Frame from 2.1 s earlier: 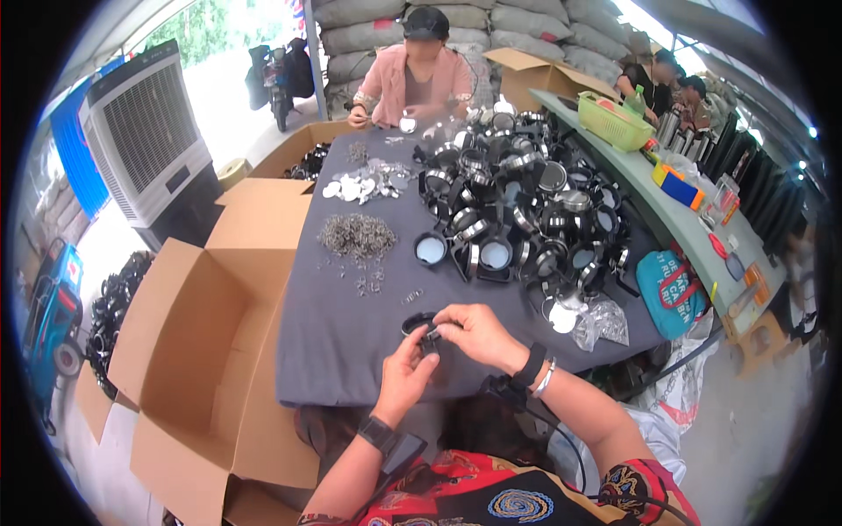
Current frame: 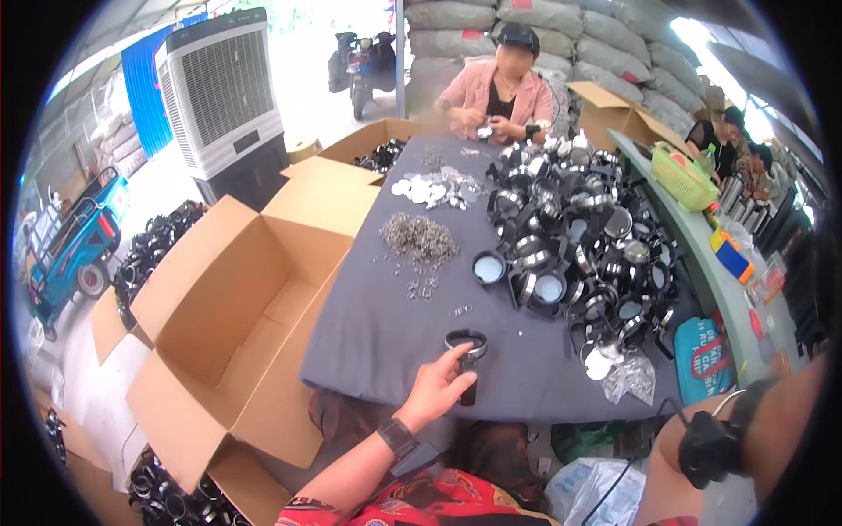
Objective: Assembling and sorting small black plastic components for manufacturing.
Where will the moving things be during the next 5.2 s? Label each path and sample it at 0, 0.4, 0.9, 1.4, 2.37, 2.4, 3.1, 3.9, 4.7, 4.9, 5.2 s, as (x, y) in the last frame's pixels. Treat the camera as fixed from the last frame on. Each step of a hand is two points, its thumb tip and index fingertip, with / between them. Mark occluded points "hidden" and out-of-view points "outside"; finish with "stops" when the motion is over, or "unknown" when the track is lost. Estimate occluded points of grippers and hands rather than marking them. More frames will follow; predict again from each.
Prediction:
small wire spring: (459, 312) (459, 312) (459, 312) (459, 312) (459, 312) (459, 312) (459, 312) hidden (473, 347) (482, 369) (488, 369)

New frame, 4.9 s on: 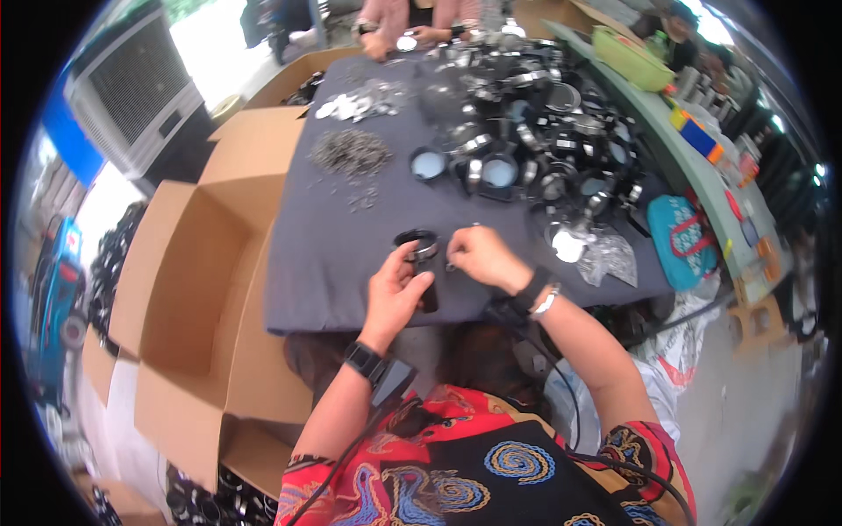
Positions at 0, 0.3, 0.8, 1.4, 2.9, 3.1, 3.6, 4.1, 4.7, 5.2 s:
left hand: (429, 276)/(419, 244) (429, 272)/(420, 240) (438, 277)/(428, 246) (443, 276)/(431, 244) (443, 270)/(433, 239) (441, 273)/(432, 241) (433, 276)/(403, 230) (434, 275)/(415, 237) (426, 267)/(422, 248) (418, 261)/(420, 250)
right hand: (453, 256)/(452, 254) (495, 246)/(497, 241) (572, 254)/(568, 243) (583, 245)/(582, 228) (563, 204)/(564, 203) (559, 212)/(557, 209) (435, 245)/(437, 240) (438, 252)/(436, 247) (436, 259)/(433, 251) (458, 264)/(461, 257)

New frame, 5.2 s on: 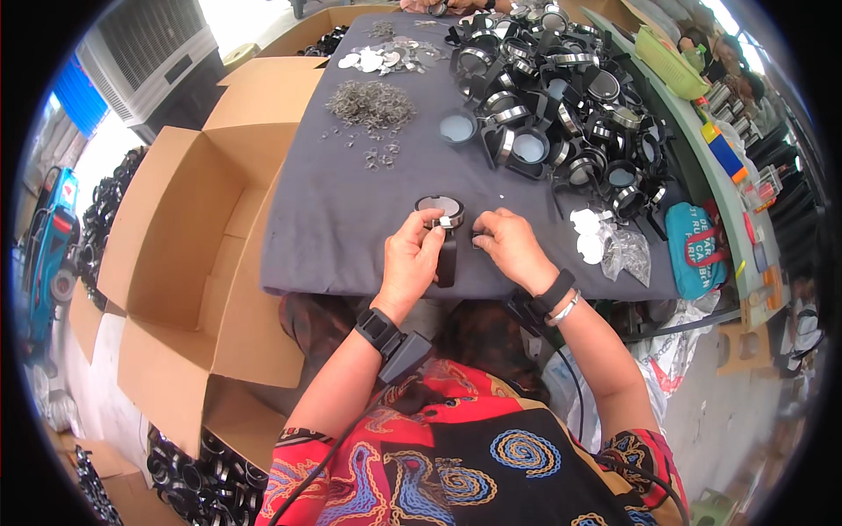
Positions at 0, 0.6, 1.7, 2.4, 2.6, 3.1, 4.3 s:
small wire spring: (474, 234) (452, 230) hidden hidden hidden hidden hidden
right hand: (478, 239)/(482, 231) (463, 238)/(463, 232) (495, 234)/(498, 231) (606, 262)/(606, 256) (608, 259)/(609, 253) (602, 261)/(604, 257) (476, 236)/(473, 231)

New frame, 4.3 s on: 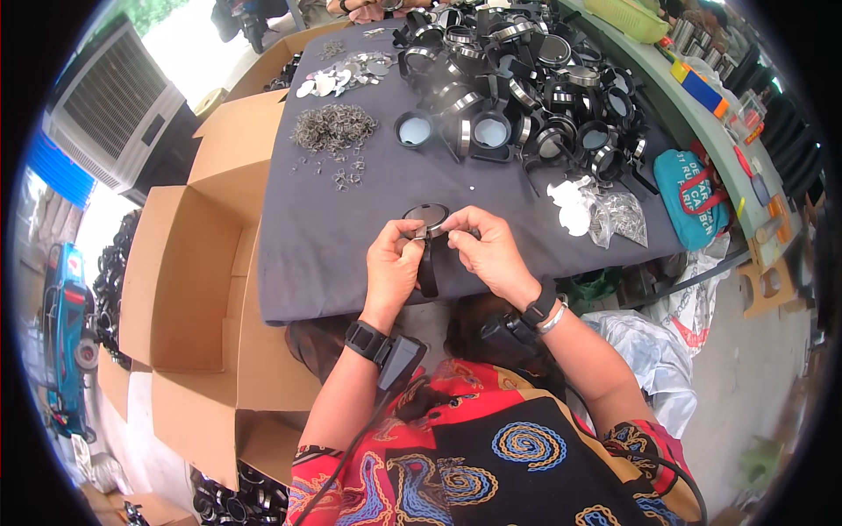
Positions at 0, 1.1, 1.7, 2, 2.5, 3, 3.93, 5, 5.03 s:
black handle with steel ring: (426, 224) (427, 222) (424, 227) (415, 228) (401, 231) (389, 237) (617, 79) hidden hidden
small black tool: hidden hidden (473, 231) (434, 238) (400, 237) hidden hidden hidden hidden
left hand: (418, 238)/(421, 228) (417, 234)/(422, 225) (408, 242)/(401, 232) (406, 242)/(406, 240) (395, 247)/(392, 247) (389, 244)/(378, 241) (417, 250)/(420, 238) (305, 494)/(292, 490) (298, 493)/(287, 490)
right hand: (450, 233)/(447, 229) (425, 235)/(444, 210) (476, 238)/(473, 232) (434, 246)/(432, 236) (410, 241)/(409, 227) (396, 236)/(400, 221) (612, 94)/(616, 92) (469, 224)/(467, 219) (470, 224)/(468, 217)

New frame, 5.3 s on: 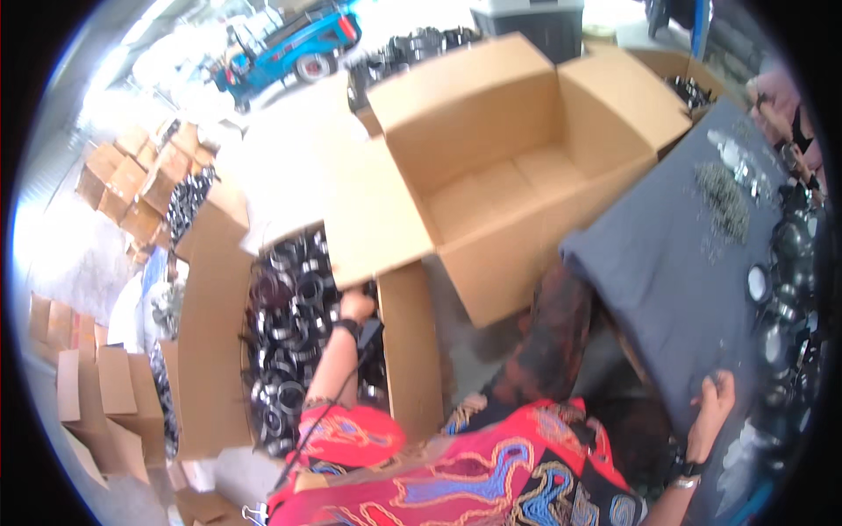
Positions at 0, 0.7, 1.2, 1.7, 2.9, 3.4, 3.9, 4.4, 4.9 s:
black handle with steel ring: hidden hidden (356, 323) (604, 260) (708, 340) (700, 321) (700, 321) (699, 318) (687, 316)
left hand: (359, 302)/(353, 286) (365, 344)/(364, 338) (346, 341)/(346, 334) (592, 270)/(598, 267) (694, 360)/(712, 325) (689, 346)/(701, 320) (685, 348)/(699, 320) (683, 343)/(698, 314) (671, 335)/(687, 307)
right hand: (706, 377)/(710, 375) (701, 378)/(704, 380) (708, 372)/(707, 374) (704, 362)/(707, 356) (675, 369)/(675, 376) (725, 355)/(725, 351) (766, 369)/(768, 360) (739, 449)/(745, 440) (742, 427)/(745, 422)

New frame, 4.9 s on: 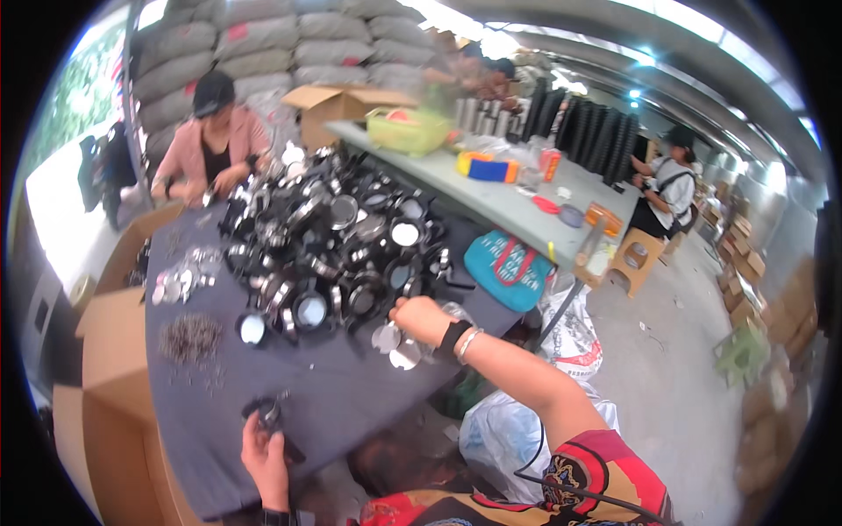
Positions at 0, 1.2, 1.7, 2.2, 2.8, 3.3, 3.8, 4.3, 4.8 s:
small tangle of wire springs: (284, 394) (284, 394) (284, 394) (284, 394) (284, 394) (291, 390) (301, 375) (306, 392) (305, 393)
left hand: (279, 437)/(259, 413) (292, 425)/(247, 399) (295, 424)/(260, 397) (296, 425)/(275, 403) (274, 417)/(273, 407) stops
right hand: (403, 324)/(400, 320) (277, 401)/(277, 397) (284, 407)/(282, 402) (285, 413)/(283, 409) (306, 369)/(302, 364) (296, 378)/(294, 377) (316, 365)/(315, 365) (316, 379)/(318, 376) (315, 379)/(318, 374)

